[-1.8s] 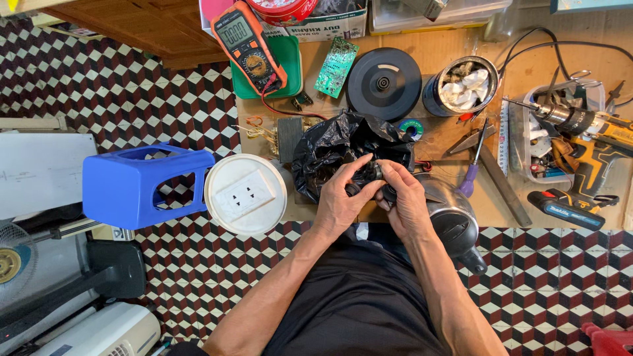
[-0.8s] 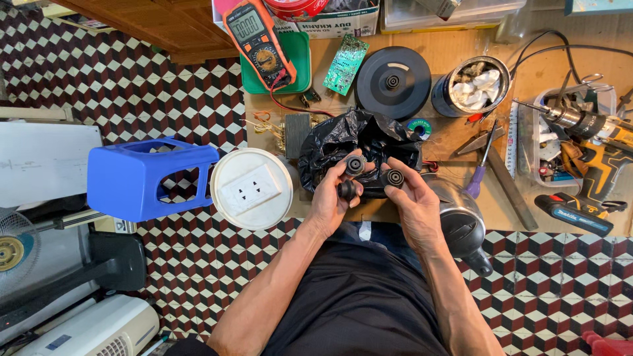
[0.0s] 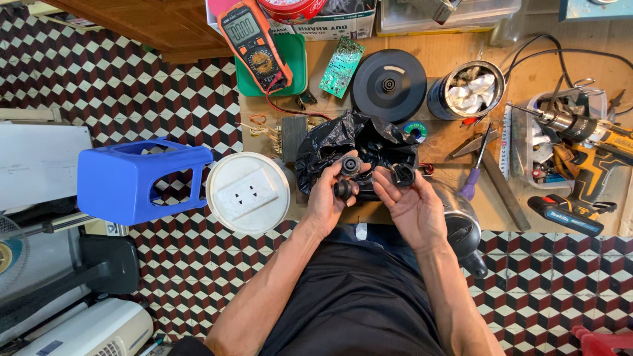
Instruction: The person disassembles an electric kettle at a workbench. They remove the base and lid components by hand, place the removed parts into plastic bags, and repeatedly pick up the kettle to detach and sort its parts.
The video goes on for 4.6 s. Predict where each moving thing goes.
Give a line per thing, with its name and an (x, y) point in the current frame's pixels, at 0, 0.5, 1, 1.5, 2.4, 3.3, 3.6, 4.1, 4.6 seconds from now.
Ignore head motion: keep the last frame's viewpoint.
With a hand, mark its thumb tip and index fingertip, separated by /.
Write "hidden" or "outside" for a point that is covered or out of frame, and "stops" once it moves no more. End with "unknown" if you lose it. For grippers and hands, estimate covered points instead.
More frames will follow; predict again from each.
stainless steel electric kettle: (455, 222) (455, 222) (455, 222) (455, 222) (455, 222) (455, 222) (455, 222) (471, 213) (606, 111)
round black kettle connector: (350, 165) (349, 164) (347, 164) (357, 180) (354, 180) (345, 179) (362, 175) (402, 152) (478, 106)
round black kettle connector: (342, 189) (342, 187) (339, 187) hidden hidden hidden (351, 195) (376, 177) hidden
round black kettle connector: (403, 175) (405, 174) (404, 172) (393, 170) (385, 174) (378, 174) hidden hidden hidden
left hand: (337, 162)/(356, 152) (337, 160)/(356, 153) (333, 158)/(354, 153) (376, 181)/(374, 169) (373, 180)/(373, 177) (362, 173)/(362, 172) (351, 165)/(376, 159) (382, 145)/(406, 140) (465, 130)/(464, 89)
right hand: (418, 172)/(397, 167) (418, 174)/(398, 172) (415, 174)/(398, 172) (410, 172)/(395, 172) (400, 177)/(387, 164) (392, 173)/(385, 158) (482, 239)/(487, 221) (501, 253)/(527, 215) outside

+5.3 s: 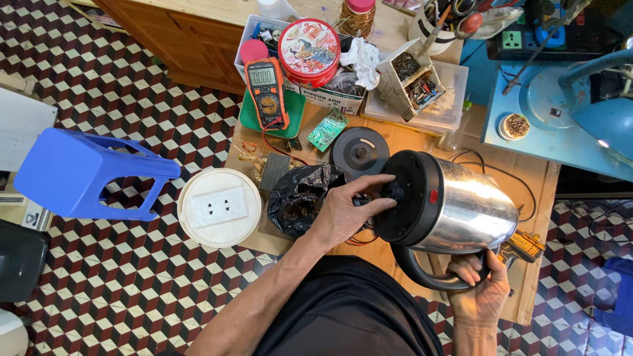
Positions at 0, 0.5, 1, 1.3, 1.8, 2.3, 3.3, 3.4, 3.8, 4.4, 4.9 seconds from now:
stainless steel electric kettle: (445, 206) (445, 207) (407, 242) (385, 248) (377, 260) stops
black plastic bag: (300, 198) (300, 198) (300, 198) (325, 202) (322, 199) (322, 202) stops
round black kettle connector: (395, 191) (386, 195) (314, 212) hidden hidden hidden hidden hidden hidden hidden hidden
left hand: (391, 207)/(391, 178) (385, 207)/(386, 188) (314, 199)/(318, 205) (279, 177)/(269, 170) (281, 205)/(265, 198) (306, 216)/(296, 205) (312, 202)/(320, 195) (306, 190)/(312, 187) (323, 196)/(309, 200) (336, 204)/(326, 192) (339, 210)/(330, 192)
right hand: (495, 255)/(487, 250) (499, 253)/(490, 247) (439, 264)/(445, 232) (408, 278)/(419, 234) (407, 312)/(400, 261) (411, 300)/(405, 247) (409, 294)/(405, 242) (409, 295)/(405, 244) (410, 295)/(407, 247) (406, 290)/(406, 249) (403, 292)/(408, 251)

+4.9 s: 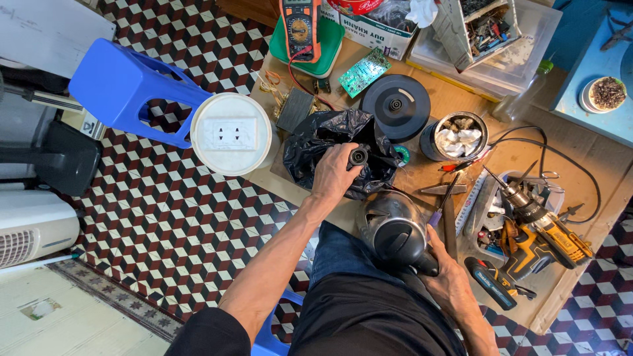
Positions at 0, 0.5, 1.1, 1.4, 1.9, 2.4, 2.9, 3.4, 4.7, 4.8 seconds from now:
stainless steel electric kettle: (395, 230) (418, 248) stops
black plastic bag: (336, 148) (353, 157) (394, 186) (589, 337) outside outside stops
left hand: (361, 166)/(356, 144) (318, 155)/(320, 112) (374, 186)/(403, 137) (555, 270)/(604, 260) outside/(632, 167) outside outside outside outside outside
right hand: (413, 268)/(430, 226) (418, 222)/(419, 195) (421, 228)/(426, 210) (612, 354)/outside outside unknown

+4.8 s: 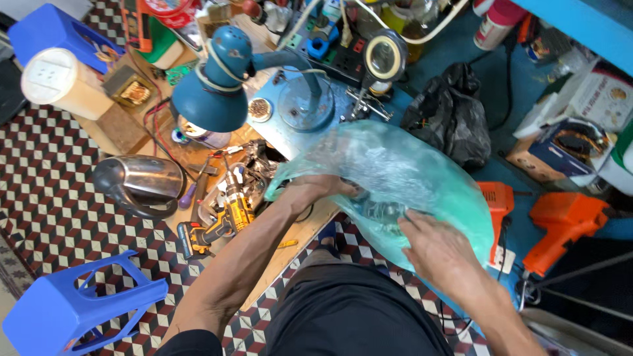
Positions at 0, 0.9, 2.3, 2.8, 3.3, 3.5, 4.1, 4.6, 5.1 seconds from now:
small green plastic bag of parts: hidden (430, 210) (445, 222) (487, 155) (224, 61) (160, 148) (202, 261) (134, 310) (8, 184)
large translucent green plastic bag: (388, 193) (388, 189) (397, 187) (423, 222) (406, 167) (406, 167) (406, 167) hidden hidden
left hand: (356, 190)/(358, 148) (362, 176)/(351, 143) (419, 210)/(424, 194) (432, 114)/(441, 92) (82, 95)/(121, 61) (97, 230)/(108, 190) (140, 291)/(159, 267) (71, 301)/(93, 300) outside
right hand: (407, 247)/(401, 214) (456, 204)/(456, 199) (473, 237)/(486, 209) (529, 220)/(514, 198) (414, 310)/(410, 267) (348, 238)/(349, 221) (388, 183)/(385, 180) (124, 306)/(120, 287) (37, 144)/(35, 141)

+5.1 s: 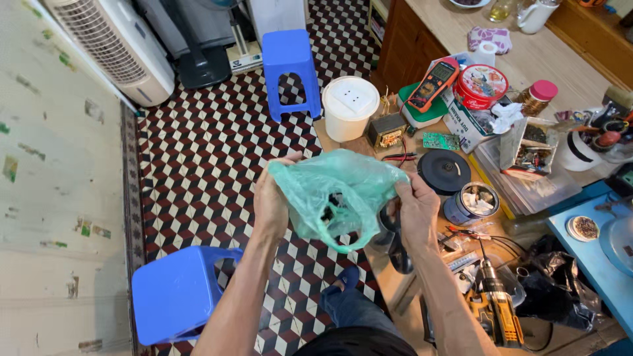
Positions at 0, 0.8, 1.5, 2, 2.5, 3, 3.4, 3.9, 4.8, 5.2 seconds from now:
stainless steel electric kettle: (392, 235) (392, 235) (392, 235) (392, 235) (392, 235) (392, 235) (392, 235) (392, 235) (380, 265) (379, 266)
small green plastic bag of parts: (338, 196) (398, 163) (410, 191) (402, 189) (402, 188) (400, 183) (394, 185) (398, 176) stops
round black kettle connector: hidden hidden hidden hidden hidden hidden hidden hidden (375, 192) (389, 187)
left hand: (279, 166)/(295, 163) (373, 142)/(375, 138) (371, 180)/(378, 177) (441, 176)/(433, 185) (379, 191)/(382, 184) (411, 145)/(404, 161) (381, 186)/(384, 188) (360, 198)/(367, 190) (371, 195)/(375, 186) (383, 188)/(390, 185)
right hand: (398, 179)/(389, 173) (455, 198)/(459, 196) (405, 230)/(441, 227) (357, 226)/(364, 222) (430, 209)/(454, 203) (344, 190)/(360, 180) (350, 204)/(361, 193) (403, 267)/(417, 263) (372, 294)/(403, 278) (370, 294)/(402, 281)

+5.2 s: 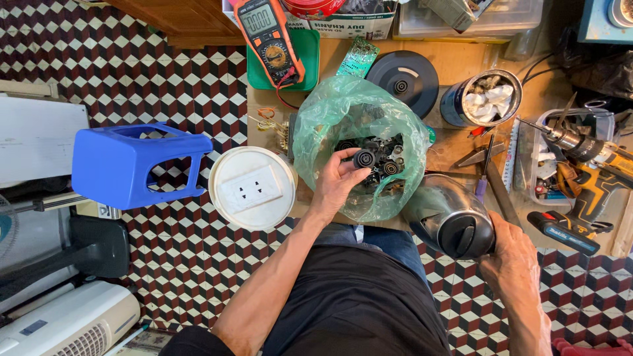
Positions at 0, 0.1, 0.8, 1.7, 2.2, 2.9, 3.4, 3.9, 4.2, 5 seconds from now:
stainless steel electric kettle: (450, 218) (450, 218) (469, 225) (533, 191) (526, 194) (533, 212) (580, 194) (540, 158) (541, 161) (547, 161)
round black kettle connector: (364, 158) (365, 158) (377, 150) (459, 178) (455, 183) (531, 212) outside outside stops
left hand: (366, 172)/(359, 151) (367, 172)/(361, 150) (372, 163)/(375, 141) (451, 199)/(452, 167) (453, 202)/(457, 172) (515, 236)/(529, 191) (617, 247)/outside outside/(632, 143) outside/(622, 145) (631, 186)/(627, 148)
right hand: (483, 254)/(488, 212) (482, 254)/(488, 212) (491, 256)/(525, 217) (618, 250)/(582, 246) (607, 254)/(577, 252) (537, 267)/(524, 269) (558, 222)/(544, 211) (548, 202)/(530, 205) (548, 203)/(534, 207) (548, 203)/(537, 208)

